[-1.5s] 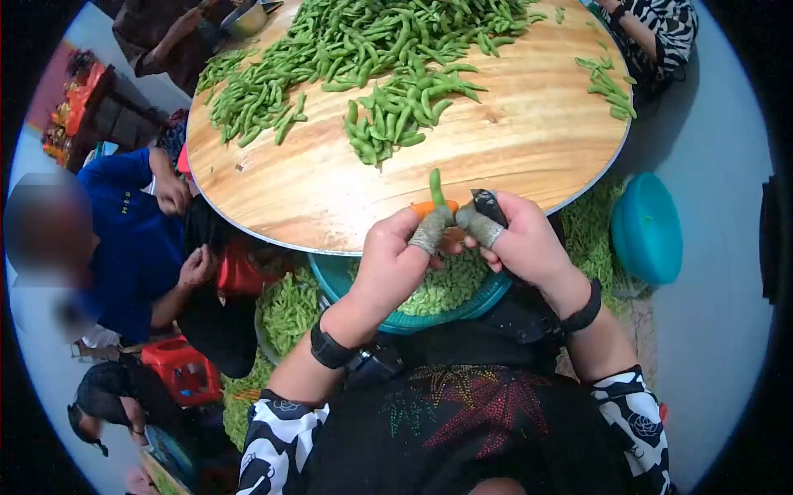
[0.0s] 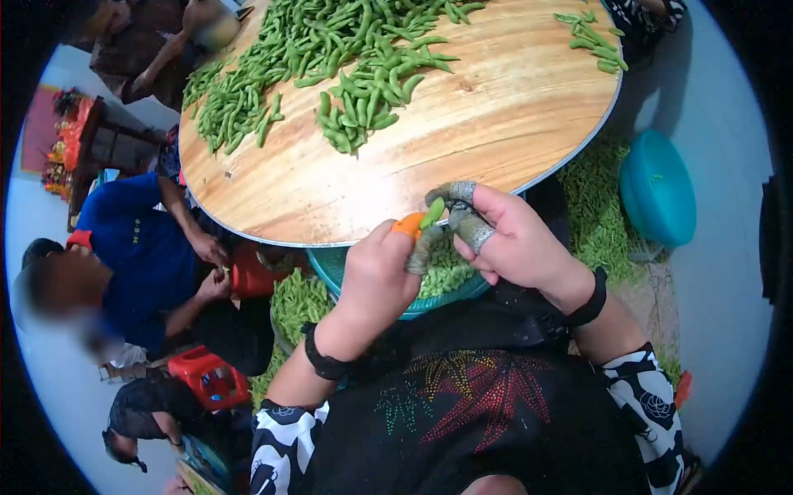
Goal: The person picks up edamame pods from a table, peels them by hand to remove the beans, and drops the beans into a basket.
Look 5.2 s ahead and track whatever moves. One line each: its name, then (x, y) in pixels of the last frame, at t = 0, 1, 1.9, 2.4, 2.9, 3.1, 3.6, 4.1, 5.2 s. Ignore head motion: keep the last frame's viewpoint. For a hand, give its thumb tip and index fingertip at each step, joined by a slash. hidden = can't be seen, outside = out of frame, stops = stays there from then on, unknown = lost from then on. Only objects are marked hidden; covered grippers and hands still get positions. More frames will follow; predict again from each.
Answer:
green edamame pod: (432, 214) (407, 250) (311, 262) hidden hidden hidden hidden hidden hidden
green edamame pod: hidden hidden (396, 87) (425, 160) (415, 177) (424, 183) (427, 212) (432, 224) (393, 257)
small black shelling blade: (458, 212) (437, 256) (404, 72) (475, 137) (446, 181) (444, 185) (445, 213) (450, 223) (435, 249)
left hand: (429, 238)/(415, 229) (398, 284)/(414, 257) (314, 270)/(309, 248) (411, 157)/(418, 151) (415, 202)/(423, 200) (424, 210)/(431, 206) (412, 235)/(428, 241) (427, 254)/(427, 253) (400, 280)/(410, 279)
right hand: (461, 229)/(433, 207) (445, 278)/(447, 259) (395, 88)/(404, 76) (451, 157)/(449, 134) (455, 199)/(426, 171) (460, 209)/(421, 181) (455, 216)/(422, 206) (456, 237)/(430, 232) (443, 271)/(447, 256)

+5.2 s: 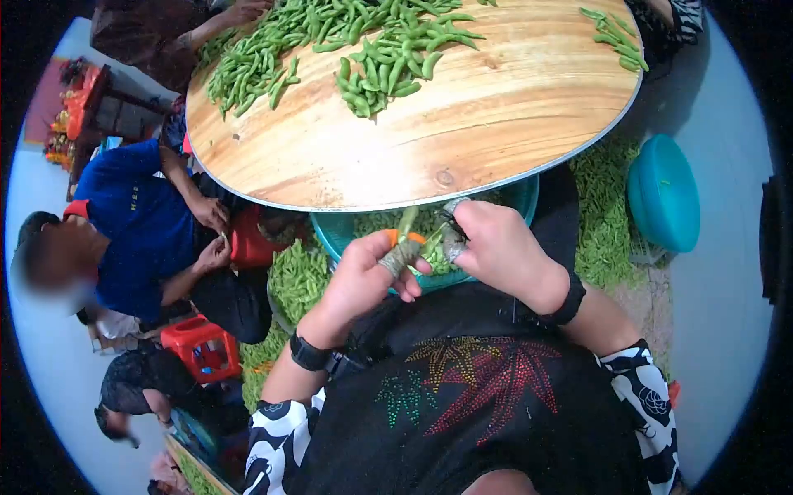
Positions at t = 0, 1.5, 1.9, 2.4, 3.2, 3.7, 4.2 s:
green edamame pod: (408, 225) (318, 241) hidden hidden hidden hidden hidden
green edamame pod: hidden hidden hidden hidden (446, 168) (444, 198) (449, 215)
small black shelling blade: (452, 220) (432, 95) (418, 56) (481, 98) (468, 173) (464, 205) (471, 206)
left hand: (413, 250)/(423, 250) (326, 272)/(324, 246) (337, 206)/(328, 192) (401, 91)/(389, 85) (441, 196)/(439, 193) (433, 227)/(423, 205) (426, 253)/(449, 221)
right hand: (458, 244)/(463, 228) (416, 107)/(433, 96) (411, 73)/(428, 77) (485, 116)/(468, 102) (466, 185)/(439, 164) (467, 227)/(441, 203) (459, 231)/(467, 199)

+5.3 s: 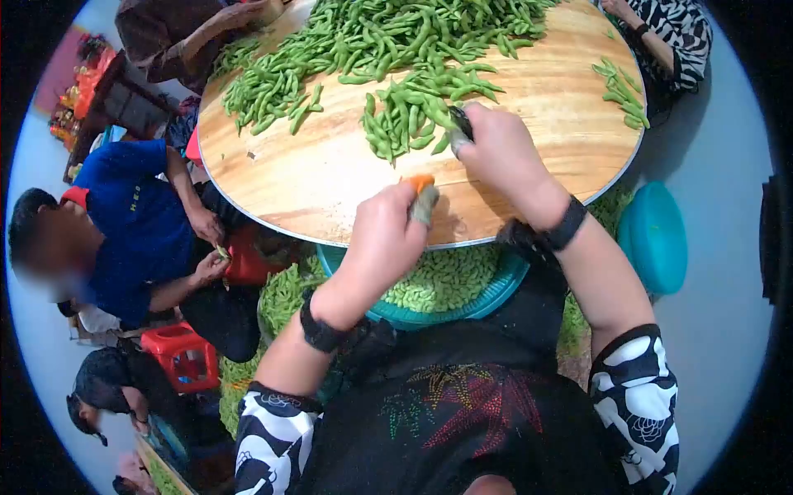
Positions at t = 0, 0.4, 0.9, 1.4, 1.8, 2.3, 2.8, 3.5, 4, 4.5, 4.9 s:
green edamame pod: (442, 120) (434, 163) (466, 194) (474, 222) (471, 227) (463, 267) (434, 280) (364, 291) hidden hidden hidden
short green edamame pod: (441, 144) (441, 144) (441, 144) (441, 144) (441, 144) (441, 144) (441, 144) (441, 144) (443, 139) (484, 217) (473, 226)
small black shelling blade: (461, 121) (494, 190) (490, 206) (494, 230) (493, 235) (492, 257) (471, 262) (448, 275) (485, 266) (506, 225) (500, 236)
left hand: (434, 196)/(428, 187) (441, 188)/(454, 181) (449, 231)/(461, 216) (462, 242)/(469, 261) (441, 257)/(448, 243) (437, 288)/(462, 268) (419, 300)/(430, 297) (337, 304)/(351, 281) (437, 154)/(438, 147) (477, 231)/(483, 221) (463, 237)/(465, 230)
right hand: (464, 130)/(468, 125) (484, 206)/(476, 194) (495, 223)/(466, 198) (498, 244)/(466, 221) (498, 259)/(469, 224) (474, 279)/(481, 241) (465, 284)/(474, 270) (456, 288)/(458, 273) (483, 282)/(494, 270) (515, 251)/(493, 207) (505, 266)/(478, 222)

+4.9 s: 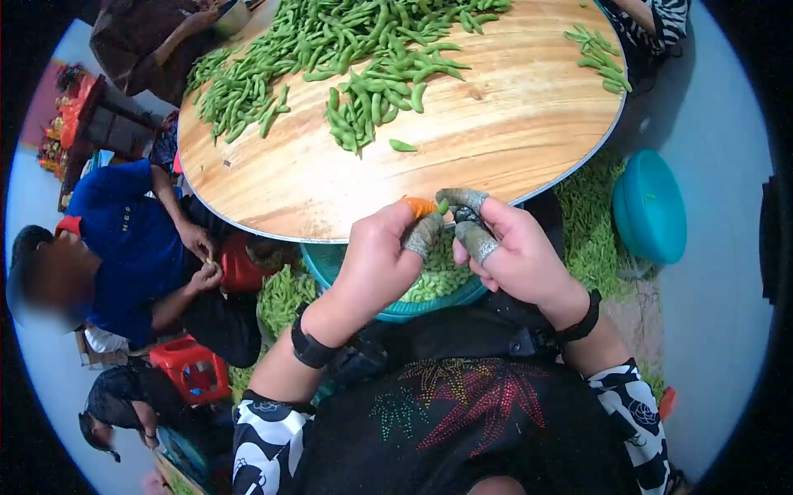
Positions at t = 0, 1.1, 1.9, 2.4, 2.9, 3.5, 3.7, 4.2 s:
short green edamame pod: (441, 209) (429, 255) hidden hidden hidden hidden hidden hidden
short green edamame pod: (403, 146) (403, 146) (392, 158) (415, 211) (409, 239) (278, 275) hidden hidden
green edamame pod: (418, 98) (418, 98) (418, 98) (418, 98) (418, 98) (416, 104) (416, 101) (434, 197)
small black shelling blade: (467, 217) (455, 244) (393, 149) (441, 216) (432, 245) (419, 96) (428, 108) (471, 172)
left hand: (429, 221)/(432, 214) (421, 270)/(431, 270) (348, 250)/(347, 228) (413, 233)/(423, 229) (395, 227)/(407, 254) (294, 280)/(279, 281) (285, 281)/(267, 273) (408, 204)/(430, 229)
right hand: (475, 248)/(443, 204) (447, 263)/(446, 247) (390, 168)/(407, 164) (449, 234)/(419, 203) (450, 262)/(424, 228) (415, 116)/(428, 107) (415, 106)/(426, 100) (452, 205)/(442, 193)

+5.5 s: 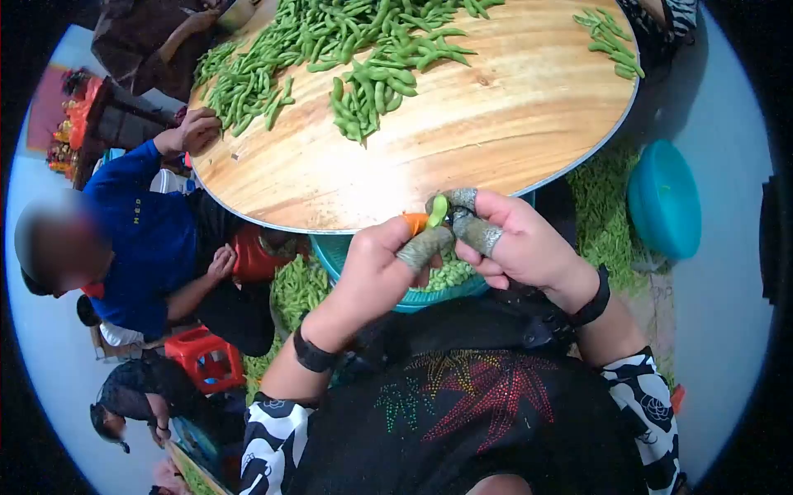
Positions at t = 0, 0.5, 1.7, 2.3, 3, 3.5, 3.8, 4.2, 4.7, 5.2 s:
green edamame pod: (437, 212) (435, 236) (295, 276) hidden hidden hidden hidden hidden hidden hidden
green edamame pod: hidden hidden hidden (429, 154) (424, 183) (408, 192) (425, 227) (425, 250) (419, 288) (318, 288)
small black shelling blade: (460, 217) (459, 227) (425, 144) (460, 120) (444, 187) (430, 190) (452, 222) (440, 224) (433, 246) (416, 138)
left hand: (432, 238)/(428, 231) (417, 272)/(436, 261) (312, 284)/(311, 290) (404, 165)/(409, 142) (411, 211)/(423, 212) (393, 215)/(392, 196) (407, 242)/(427, 244) (402, 280)/(423, 264) (406, 284)/(410, 287) (325, 295)/(316, 291)
right hand: (465, 230)/(437, 214) (447, 250)/(447, 210) (416, 157)/(428, 148) (440, 145)/(444, 140) (446, 194)/(418, 183) (436, 212)/(407, 196) (446, 235)/(424, 228) (446, 250)/(450, 228) (415, 272)/(418, 266) (408, 152)/(424, 141)

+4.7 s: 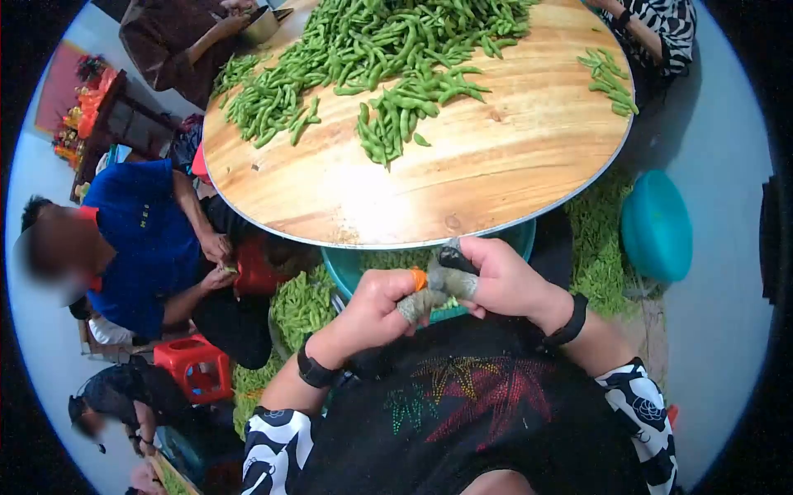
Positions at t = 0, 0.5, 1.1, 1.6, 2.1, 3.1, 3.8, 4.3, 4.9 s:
green edamame pod: (440, 297) (334, 300) hidden hidden hidden hidden hidden hidden hidden
tiny green edamame pod: (421, 140) (421, 140) (442, 200) (450, 216) (466, 222) (443, 236) (455, 244) (456, 226) (467, 252)
small black shelling blade: (455, 259) (442, 165) (461, 190) (484, 200) (494, 219) (468, 220) (482, 234) (496, 204) (496, 221)
left hand: (428, 293)/(431, 296) (341, 307)/(332, 303) (424, 208)/(446, 220) (435, 213)/(453, 233) (465, 228)/(465, 218) (423, 229)/(444, 247) (451, 255)/(447, 247) (453, 237)/(466, 239) (447, 277)/(459, 259)
right hand: (439, 281)/(440, 277) (434, 177)/(447, 168) (441, 209)/(433, 202) (469, 219)/(455, 204) (494, 230)/(470, 203) (454, 234)/(443, 225) (468, 248)/(473, 240) (474, 226)/(465, 221) (479, 240)/(470, 242)

